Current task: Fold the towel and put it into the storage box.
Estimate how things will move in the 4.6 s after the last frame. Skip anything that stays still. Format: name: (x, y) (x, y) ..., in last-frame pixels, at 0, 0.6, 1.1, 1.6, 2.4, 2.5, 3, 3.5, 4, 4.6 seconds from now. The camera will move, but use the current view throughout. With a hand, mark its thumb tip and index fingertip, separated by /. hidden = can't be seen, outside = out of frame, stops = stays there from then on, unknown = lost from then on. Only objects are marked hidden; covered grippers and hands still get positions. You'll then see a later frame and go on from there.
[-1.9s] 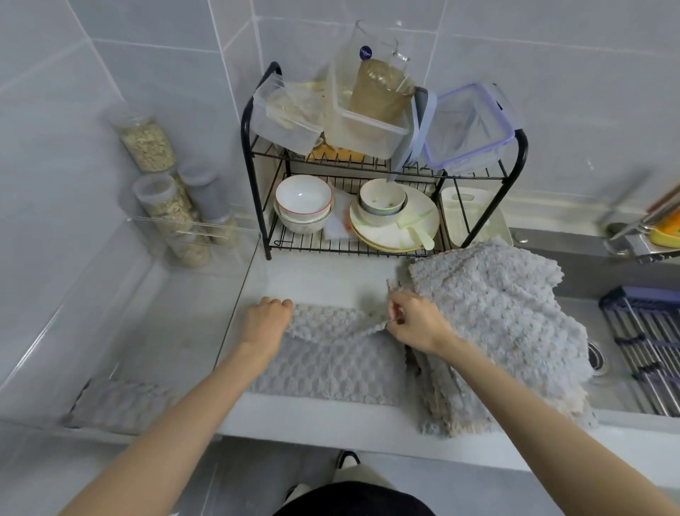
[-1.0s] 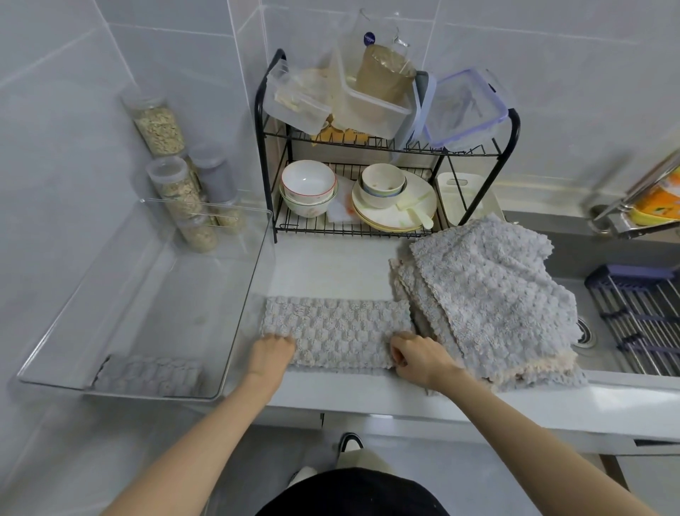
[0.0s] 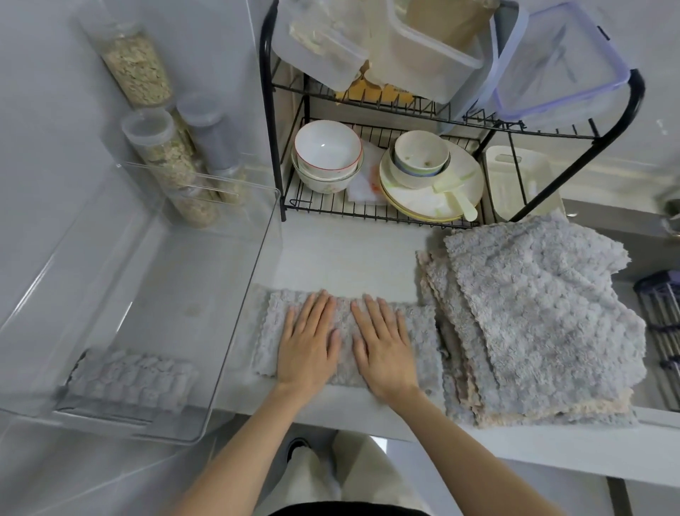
gray textured towel: (346, 340) (351, 341) (351, 334) (345, 325) (345, 325) (345, 323) (346, 320) (343, 314) stops
left hand: (334, 330)/(328, 301) (315, 317)/(299, 287) (308, 331)/(302, 309) (322, 368)/(320, 347) (313, 410)/(324, 375) (316, 407)/(326, 370) (318, 374)/(307, 388) (312, 358)/(290, 393) (309, 354)/(299, 386) (311, 381)/(328, 364)
right hand: (359, 333)/(359, 304) (394, 325)/(397, 299) (401, 280)/(392, 262) (345, 298)/(342, 300) (383, 401)/(376, 390) (386, 389)/(380, 385) (388, 371)/(388, 370) (383, 351)/(390, 350) (356, 390)/(332, 362) (387, 378)/(362, 357)

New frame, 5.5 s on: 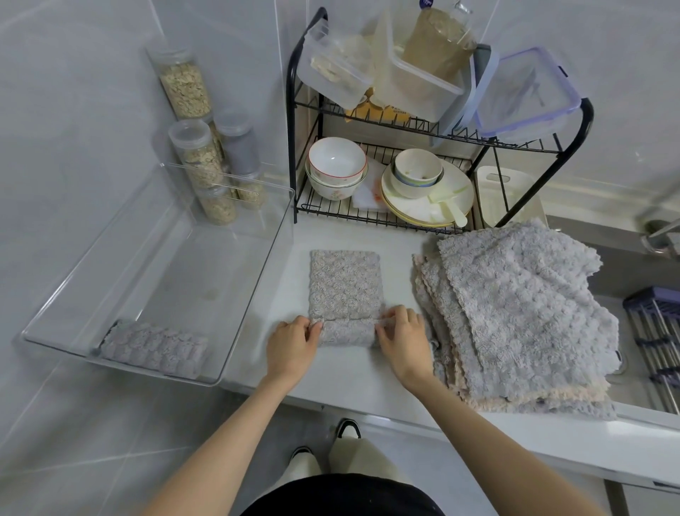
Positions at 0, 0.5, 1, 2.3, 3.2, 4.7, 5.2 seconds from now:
gray textured towel: (346, 298) (346, 296) (347, 296) (349, 294) (349, 294) (361, 281) (254, 246)
left hand: (317, 320)/(308, 331) (318, 316)/(307, 327) (325, 334)/(332, 323) (322, 305)/(309, 322) (316, 328)/(331, 304) (328, 269)/(323, 277) (209, 223)/(209, 223)
right hand: (384, 327)/(389, 319) (368, 351)/(348, 327) (383, 362)/(369, 329) (354, 335)/(340, 315) (378, 327)/(367, 301) (393, 273)/(391, 272) (289, 228)/(293, 225)

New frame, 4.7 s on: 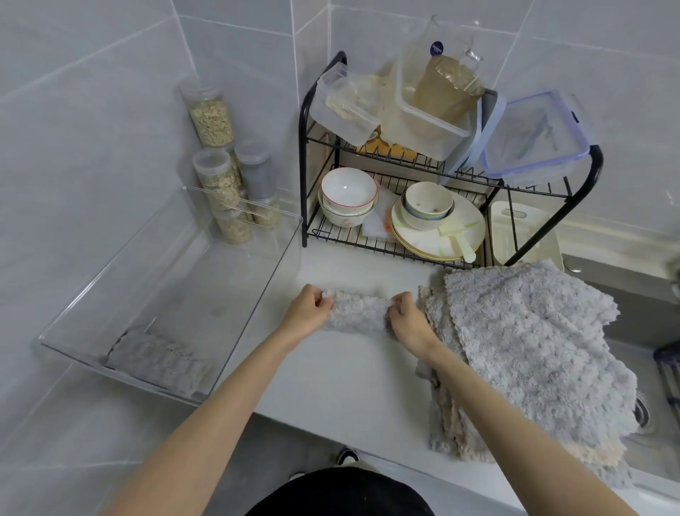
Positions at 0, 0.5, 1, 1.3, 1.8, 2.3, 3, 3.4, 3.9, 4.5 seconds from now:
gray textured towel: (358, 313) (251, 273) (175, 310) (178, 326) stops
gray textured towel: (540, 351) (540, 351) (540, 351) (540, 351) (540, 351) (540, 351) (540, 351) (507, 340) (504, 301) (405, 322)
left hand: (329, 297)/(323, 305) (216, 247)/(217, 246) (152, 293)/(162, 287) (153, 303)/(168, 296) (169, 308)/(180, 310) (183, 256)/(193, 249) (412, 277)/(419, 268) (448, 324)/(465, 305) (497, 299)/(504, 294) (386, 254)/(378, 265)
right hand: (393, 305)/(391, 304) (289, 257)/(293, 254) (214, 304)/(212, 292) (216, 319)/(210, 312) (211, 322)/(215, 320) (220, 251)/(218, 244) (475, 319)/(476, 317) (480, 361)/(481, 348) (590, 321)/(585, 332) (485, 290)/(480, 291)

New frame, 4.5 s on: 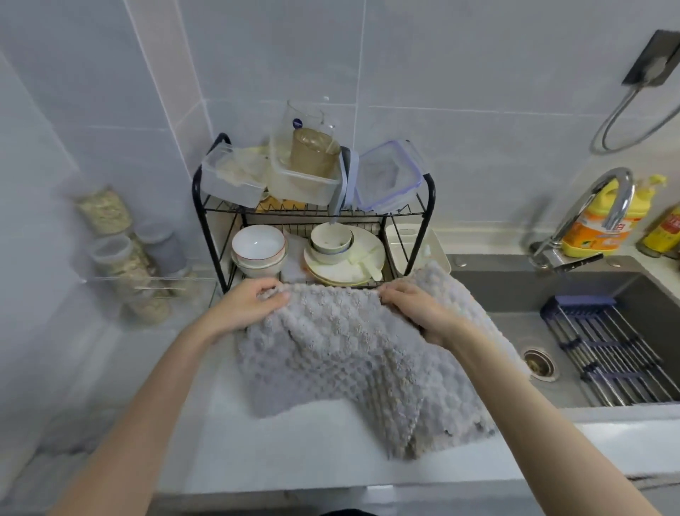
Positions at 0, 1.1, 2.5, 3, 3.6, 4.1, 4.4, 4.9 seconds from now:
gray textured towel: (345, 351) (293, 406) (305, 419) (307, 428) (313, 424) (307, 414) (311, 387) (304, 380)
left hand: (292, 292)/(289, 303) (221, 355)/(242, 343) (271, 408)/(274, 371) (263, 409)/(252, 388) (258, 404)/(247, 378) (245, 414)/(254, 390) (259, 414)/(265, 400) (282, 447)/(291, 431)
right hand: (380, 299)/(377, 301) (345, 327)/(335, 325) (310, 402)/(301, 372) (313, 409)/(314, 380) (347, 400)/(356, 377) (337, 357)/(322, 345) (298, 333)/(275, 317) (330, 451)/(319, 428)

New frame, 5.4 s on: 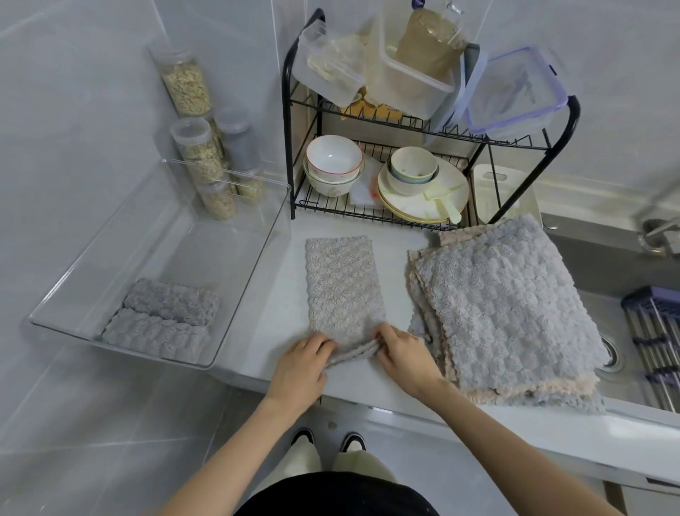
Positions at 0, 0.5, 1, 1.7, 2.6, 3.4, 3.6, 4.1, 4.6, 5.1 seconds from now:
left hand: (320, 387)/(334, 355) (317, 334)/(305, 353) (316, 332)/(298, 355) (315, 329)/(303, 337) (323, 315)/(306, 335) (323, 310)/(309, 331) (322, 314)/(311, 317) (322, 333)/(328, 316) (321, 313)/(312, 325) (320, 310)/(310, 326)
right hand: (383, 348)/(378, 339) (378, 347)/(373, 333) (376, 325)/(386, 330) (385, 350)/(365, 324) (380, 311)/(386, 312) (368, 342)/(358, 316) (380, 342)/(371, 315) (381, 332)/(366, 309) (383, 313)/(387, 314) (357, 340)/(339, 315)

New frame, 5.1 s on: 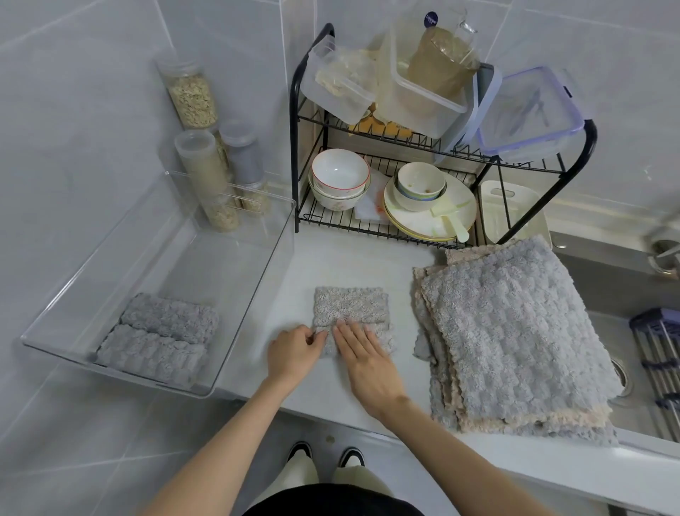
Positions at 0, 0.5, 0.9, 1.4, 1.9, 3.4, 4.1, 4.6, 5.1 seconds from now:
gray textured towel: (352, 320) (351, 321) (351, 319) (353, 321) (352, 335) (214, 249) (194, 286) (193, 291) (185, 285)
left hand: (322, 329)/(312, 345) (322, 328)/(309, 332) (321, 358)/(335, 333) (324, 337)/(324, 325) (323, 322)/(311, 340) (171, 230)/(180, 226) (159, 268)/(175, 263) (159, 266)/(171, 264) (189, 208)/(198, 194)
right hand: (360, 362)/(341, 335) (380, 362)/(375, 335) (391, 353)/(369, 324) (385, 339)/(377, 323) (382, 329)/(392, 332) (247, 236)/(256, 228) (228, 280)/(225, 279) (219, 279)/(226, 283) (244, 210)/(240, 207)

